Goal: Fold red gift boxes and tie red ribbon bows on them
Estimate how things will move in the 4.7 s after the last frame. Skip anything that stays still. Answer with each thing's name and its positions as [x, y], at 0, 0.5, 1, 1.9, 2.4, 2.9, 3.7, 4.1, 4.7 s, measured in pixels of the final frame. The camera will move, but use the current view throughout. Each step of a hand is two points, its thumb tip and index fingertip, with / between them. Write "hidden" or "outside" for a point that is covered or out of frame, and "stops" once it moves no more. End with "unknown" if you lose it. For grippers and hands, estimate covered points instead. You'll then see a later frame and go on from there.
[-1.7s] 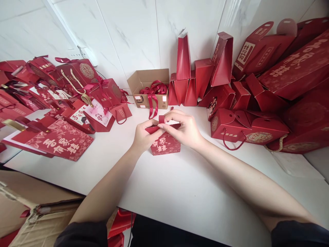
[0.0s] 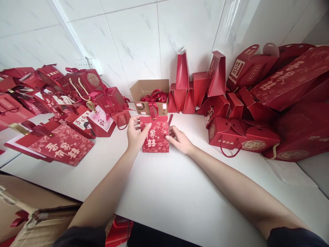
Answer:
red floral gift bag with gold characters: [155, 135] [154, 139] [158, 141] [161, 137] [129, 139] [61, 145] stops
small red gift box with cord handle: [226, 134] [226, 134] [226, 134] [226, 134] [226, 134] [226, 134] [226, 134] [224, 132] [204, 131]
red satin ribbon: [153, 109] [153, 109] [153, 109] [153, 109] [153, 109] [153, 109] [154, 113] [152, 108] [136, 100]
left hand: [150, 124]/[143, 117] [155, 132]/[154, 125] [161, 133]/[159, 129] [161, 144]/[161, 135] [128, 151]/[126, 142] [90, 151]/[74, 149] [155, 124]/[155, 124] [152, 114]/[150, 116] [129, 83]/[134, 84]
right hand: [166, 136]/[167, 133] [164, 139]/[161, 129] [167, 128]/[158, 127] [165, 135]/[167, 121] [163, 148]/[160, 141] [163, 147]/[160, 141] [175, 141]/[172, 138] [225, 122]/[226, 121] [190, 136]/[196, 121]

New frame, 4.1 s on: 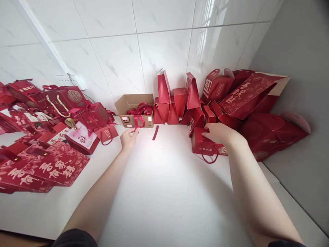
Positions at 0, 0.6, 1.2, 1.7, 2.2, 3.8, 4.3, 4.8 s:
small red gift box with cord handle: [205, 142] [186, 143] [156, 157] stops
red satin ribbon: [138, 123] [112, 127] [150, 154] [156, 159] [163, 161] [163, 176] [163, 177] [163, 171]
left hand: [138, 129]/[137, 130] [111, 106]/[116, 107] [162, 151]/[163, 150] [163, 168]/[167, 161] [165, 165]/[167, 163] unknown
right hand: [204, 133]/[205, 132] [175, 148]/[180, 133] [164, 136]/[160, 145] [162, 153]/[165, 163] [165, 155]/[170, 158] [165, 170]/[173, 173] [166, 171]/[174, 174] [163, 163]/[168, 169]

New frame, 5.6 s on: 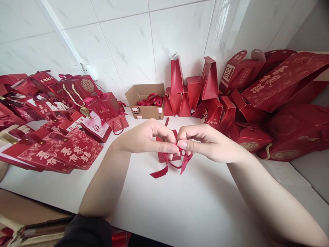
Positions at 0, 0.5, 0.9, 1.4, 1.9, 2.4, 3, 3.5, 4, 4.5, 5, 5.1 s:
red satin ribbon: [179, 152] [171, 155] [166, 135] [174, 141] [177, 141] [187, 139] [190, 131] [188, 135] [192, 136] [185, 134] [180, 134] [181, 137]
left hand: [179, 153]/[177, 157] [168, 187]/[161, 184] [148, 135]/[148, 142] [163, 146]/[166, 134] [159, 131]/[168, 124] [186, 123]/[189, 120] [197, 138]/[201, 126] [186, 136]/[194, 140] [196, 141]/[198, 148] [189, 135]/[186, 141] [179, 138]/[176, 142] [180, 139]/[180, 140]
right hand: [179, 146]/[184, 154] [181, 147]/[191, 153] [182, 132]/[188, 138] [178, 139]/[182, 143] [180, 136]/[185, 140] [186, 134]/[198, 142] [194, 120]/[217, 135] [189, 126]/[203, 143] [191, 127]/[200, 146] [183, 128]/[191, 141] [180, 129]/[189, 140] [179, 133]/[189, 143]

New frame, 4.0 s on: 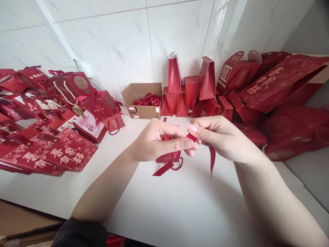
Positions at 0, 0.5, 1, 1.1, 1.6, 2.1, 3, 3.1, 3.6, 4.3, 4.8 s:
red satin ribbon: [190, 138] [183, 135] [178, 135] [179, 138] [180, 138] [177, 135] [177, 136] [182, 147] [185, 134] [210, 104] [201, 136]
left hand: [195, 143]/[197, 151] [187, 136]/[184, 142] [177, 139]/[174, 143] [177, 141]/[177, 141] [181, 140]/[177, 142] [178, 149]/[172, 154] [166, 127]/[168, 139] [175, 128]/[175, 140] [172, 122]/[172, 133] [172, 139]/[170, 130] [167, 148]/[167, 138]
right hand: [190, 129]/[198, 148] [181, 129]/[189, 142] [178, 130]/[187, 141] [177, 135]/[187, 144] [176, 134]/[187, 144] [180, 126]/[188, 136] [192, 124]/[193, 127] [189, 120]/[183, 120] [186, 138]/[178, 132] [221, 99]/[220, 111] [184, 124]/[191, 132]

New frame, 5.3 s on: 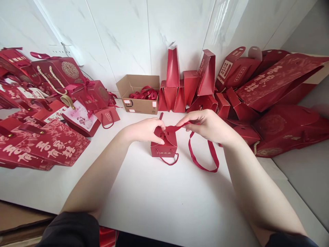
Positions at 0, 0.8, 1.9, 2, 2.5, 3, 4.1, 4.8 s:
small red gift box with cord handle: [164, 142] [164, 142] [164, 141] [164, 141] [164, 141] [164, 141] [170, 146] [169, 147]
red satin ribbon: [192, 135] [193, 139] [179, 157] [180, 151] [182, 129] [181, 141] [176, 143] [175, 143]
left hand: [165, 144]/[166, 134] [167, 141]/[168, 132] [164, 125]/[162, 129] [162, 122]/[161, 126] [155, 115]/[153, 120] [152, 119]/[150, 125] unknown
right hand: [184, 125]/[177, 127] [181, 124]/[188, 134] [174, 130]/[180, 136] [174, 132]/[180, 137] [184, 126]/[181, 124] [195, 123]/[194, 122] [168, 128]/[172, 134] [165, 128]/[170, 133]

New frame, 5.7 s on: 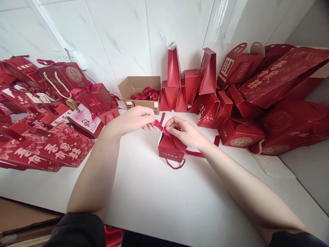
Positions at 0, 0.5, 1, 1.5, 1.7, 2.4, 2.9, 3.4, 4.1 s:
small red gift box with cord handle: [172, 146] [172, 145] [170, 145] [170, 145] [170, 145] [171, 155] stops
red satin ribbon: [167, 132] [161, 129] [157, 125] [154, 129] [152, 127] [171, 145] [181, 137] [181, 137] [177, 133]
left hand: [155, 122]/[153, 126] [138, 103]/[134, 109] [112, 93]/[118, 98] [102, 91]/[110, 98] [91, 86]/[100, 96] [130, 98]/[138, 86] [181, 121]/[182, 116] [186, 128]/[183, 125] [187, 123]/[176, 117]
right hand: [167, 129]/[168, 129] [171, 124]/[170, 126] [186, 127]/[192, 133] [182, 140]/[187, 146] [188, 132]/[194, 140] [228, 103]/[214, 119] [194, 110]/[196, 127] [180, 133]/[184, 144] [186, 118]/[187, 123]

